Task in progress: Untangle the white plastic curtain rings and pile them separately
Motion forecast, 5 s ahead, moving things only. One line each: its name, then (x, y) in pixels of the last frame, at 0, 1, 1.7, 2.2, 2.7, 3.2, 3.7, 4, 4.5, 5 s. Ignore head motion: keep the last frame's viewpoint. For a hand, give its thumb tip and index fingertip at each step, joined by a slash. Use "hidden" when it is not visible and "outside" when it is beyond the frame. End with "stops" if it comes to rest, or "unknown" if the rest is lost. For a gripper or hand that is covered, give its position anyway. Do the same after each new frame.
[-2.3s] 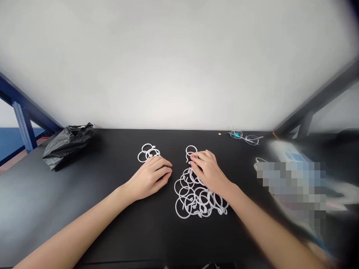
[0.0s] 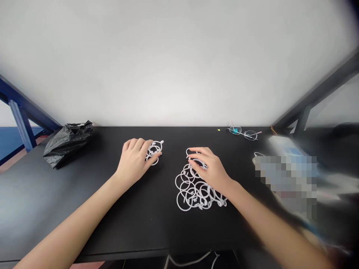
white plastic curtain ring: (192, 153) (180, 163) (175, 171) (159, 154) (153, 150) (152, 150) hidden hidden hidden hidden
left hand: (160, 154)/(156, 144) (174, 170)/(171, 151) (177, 179)/(180, 166) (163, 159)/(161, 148) (151, 152)/(149, 145) (153, 152)/(148, 144) (172, 180)/(177, 173) (178, 194)/(181, 185) (178, 188)/(176, 182) (177, 184)/(177, 179)
right hand: (191, 162)/(186, 159) (187, 167)/(186, 163) (187, 173)/(186, 174) (196, 158)/(195, 151) (198, 157)/(196, 154) (198, 156)/(196, 155) (191, 167)/(185, 165) (189, 170)/(183, 170) (191, 169)/(183, 170) (188, 170)/(183, 169)

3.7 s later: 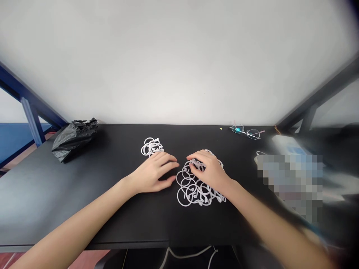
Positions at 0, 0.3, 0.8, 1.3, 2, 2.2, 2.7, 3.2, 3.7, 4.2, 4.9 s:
white plastic curtain ring: (183, 179) (183, 179) (182, 173) (182, 172) (178, 169) (176, 170) (173, 169) (169, 175) (170, 175) (176, 166) (153, 151)
left hand: (173, 174)/(179, 167) (179, 188)/(182, 180) (179, 182)/(177, 176) (179, 178)/(178, 173) (178, 170)/(179, 179) (175, 160)/(180, 180) (181, 172)/(180, 164) (181, 179)/(177, 175) (181, 176)/(176, 177) (179, 172)/(184, 161) (165, 157)/(164, 152)
right hand: (192, 162)/(187, 160) (190, 165)/(184, 165) (192, 164)/(185, 165) (189, 165)/(185, 164) (186, 169)/(183, 169) (186, 172)/(182, 170) (186, 171)/(181, 171) (183, 176)/(178, 177) (185, 176)/(179, 179) (188, 165)/(183, 166) (192, 161)/(187, 163)

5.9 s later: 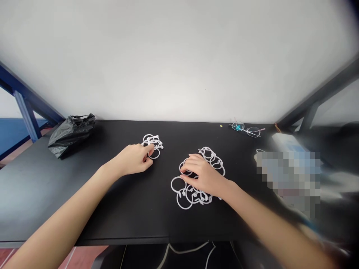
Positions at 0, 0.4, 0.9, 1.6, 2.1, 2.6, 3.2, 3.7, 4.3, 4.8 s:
white plastic curtain ring: (186, 167) (184, 162) (183, 165) (170, 166) (172, 165) (171, 169) (154, 153) (150, 153) hidden hidden
left hand: (146, 158)/(147, 157) (150, 149)/(151, 151) (179, 166)/(181, 165) (172, 153)/(175, 174) (175, 159)/(178, 168) (179, 173)/(176, 167) (163, 158)/(162, 151) (158, 160)/(150, 153) (174, 178)/(176, 172) (174, 185)/(174, 186)
right hand: (182, 175)/(184, 178) (185, 165)/(184, 166) (188, 161)/(186, 161) (183, 169)/(181, 162) (183, 168)/(180, 167) (184, 169)/(180, 170) (192, 159)/(190, 158) (193, 158)/(191, 159) (198, 155)/(194, 155) (198, 157)/(193, 157)

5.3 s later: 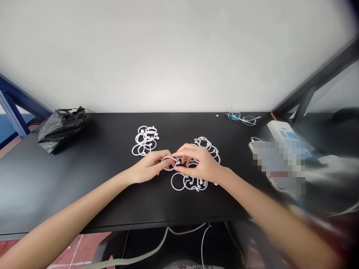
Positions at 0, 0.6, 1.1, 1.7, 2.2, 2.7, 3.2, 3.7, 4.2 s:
white plastic curtain ring: (168, 163) (165, 162) (164, 162) (165, 151) (151, 144) (153, 145) (153, 145) hidden hidden
white plastic curtain ring: (178, 182) (178, 182) (178, 182) (178, 182) (178, 182) (178, 182) (169, 163) (169, 156) (167, 156)
left hand: (174, 159)/(172, 168) (175, 169)/(172, 159) (174, 167)/(169, 161) (168, 159)/(171, 144) (157, 150)/(150, 141) (179, 191)/(177, 172) (172, 170)/(165, 170) (173, 163)/(165, 159) (174, 163)/(173, 153)
right hand: (177, 168)/(171, 159) (177, 163)/(174, 163) (178, 164)/(174, 165) (181, 155)/(177, 154) (185, 151)/(180, 153) (189, 147)/(184, 148) (188, 148)/(183, 149) (179, 159)/(176, 156) (178, 157)/(177, 157)

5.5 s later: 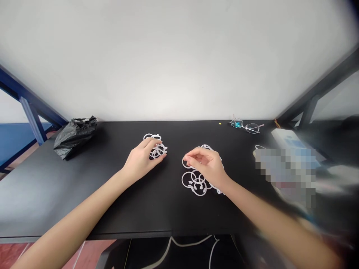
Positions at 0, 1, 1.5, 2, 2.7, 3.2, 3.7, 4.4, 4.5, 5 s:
white plastic curtain ring: (188, 179) (188, 179) (188, 179) (184, 175) (179, 168) (178, 166) (169, 162) (160, 156) hidden hidden
white plastic curtain ring: hidden hidden hidden hidden (185, 165) (183, 161) (184, 159) (187, 158) (188, 158) (184, 164)
left hand: (164, 154)/(163, 145) (166, 155)/(164, 150) (181, 185)/(182, 181) (180, 181)/(178, 180) (177, 176)/(176, 178) (175, 173)/(179, 171) (175, 167)/(169, 160) (173, 165)/(172, 164) (174, 167)/(174, 166) (180, 179)/(181, 157)

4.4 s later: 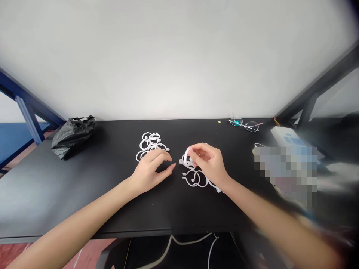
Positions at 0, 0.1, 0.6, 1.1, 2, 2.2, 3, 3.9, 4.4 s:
white plastic curtain ring: (187, 156) (187, 156) (184, 162) (180, 170) (172, 161) (173, 162) (153, 144) hidden hidden
white plastic curtain ring: hidden hidden hidden hidden (187, 173) (187, 173) (187, 173) (185, 172) (179, 165)
left hand: (172, 164)/(172, 162) (173, 166)/(174, 164) (179, 177)/(181, 155) (181, 180)/(176, 170) (177, 167)/(178, 157) (176, 166)/(177, 159) (158, 149)/(157, 140) (179, 182)/(181, 174) (177, 170)/(174, 172)
right hand: (188, 151)/(188, 152) (188, 151)/(187, 152) (183, 157)/(180, 157) (180, 163)/(179, 162) (185, 163)/(180, 160) (185, 162)/(180, 160) (189, 153)/(187, 151) (188, 153)/(186, 153) (185, 157)/(183, 156)

